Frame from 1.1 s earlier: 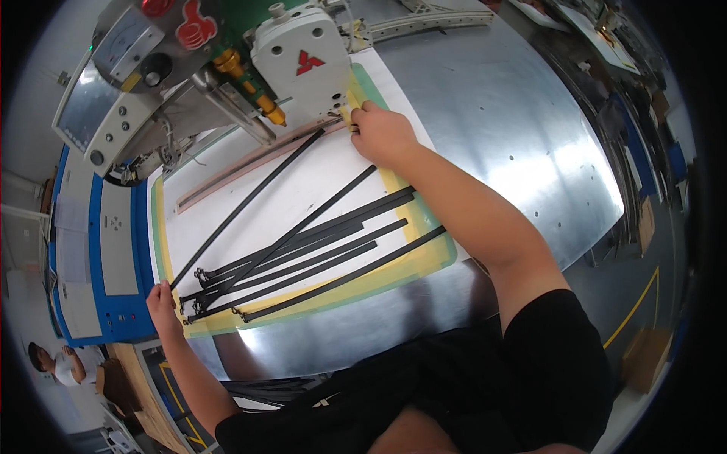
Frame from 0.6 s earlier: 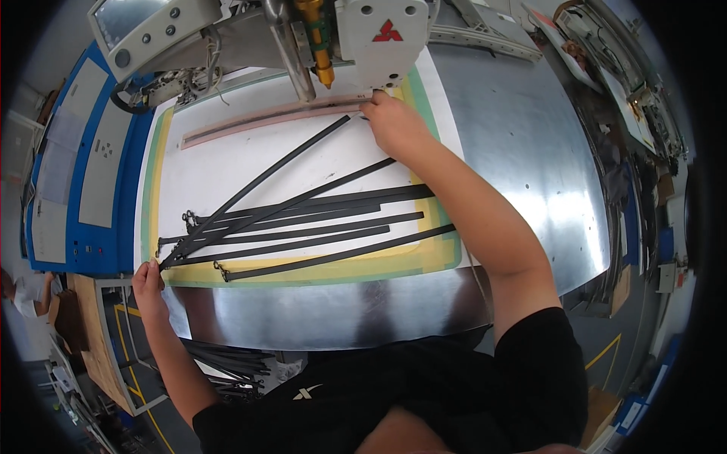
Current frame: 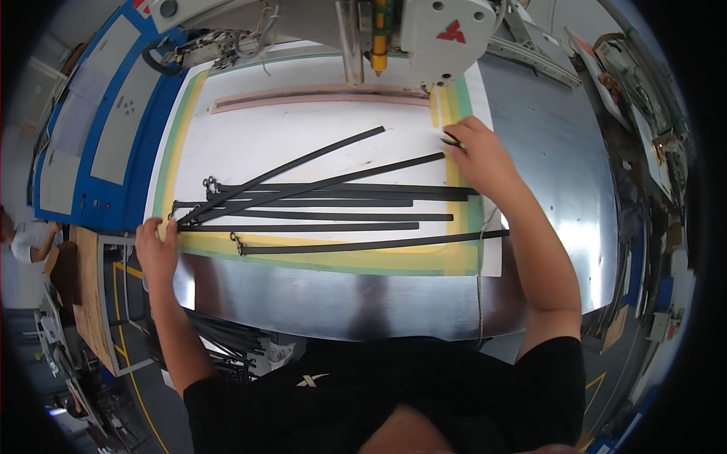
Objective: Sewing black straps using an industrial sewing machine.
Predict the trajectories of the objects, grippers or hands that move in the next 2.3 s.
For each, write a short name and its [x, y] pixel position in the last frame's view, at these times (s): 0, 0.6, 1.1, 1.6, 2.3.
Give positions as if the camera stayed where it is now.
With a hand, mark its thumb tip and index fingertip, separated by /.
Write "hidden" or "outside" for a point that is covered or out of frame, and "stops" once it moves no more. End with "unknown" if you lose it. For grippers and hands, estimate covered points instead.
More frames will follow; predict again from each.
black strap with metal clasp: [278, 170] [253, 144] [74, 319] [103, 330] hidden
small black thread snips: [452, 141] [447, 161] stops
left hand: [169, 219]/[161, 221] [250, 152]/[243, 145] [20, 313]/[22, 313] [90, 325]/[90, 328] [202, 323]/[198, 322]
right hand: [452, 147]/[445, 132] [454, 169]/[445, 151] stops

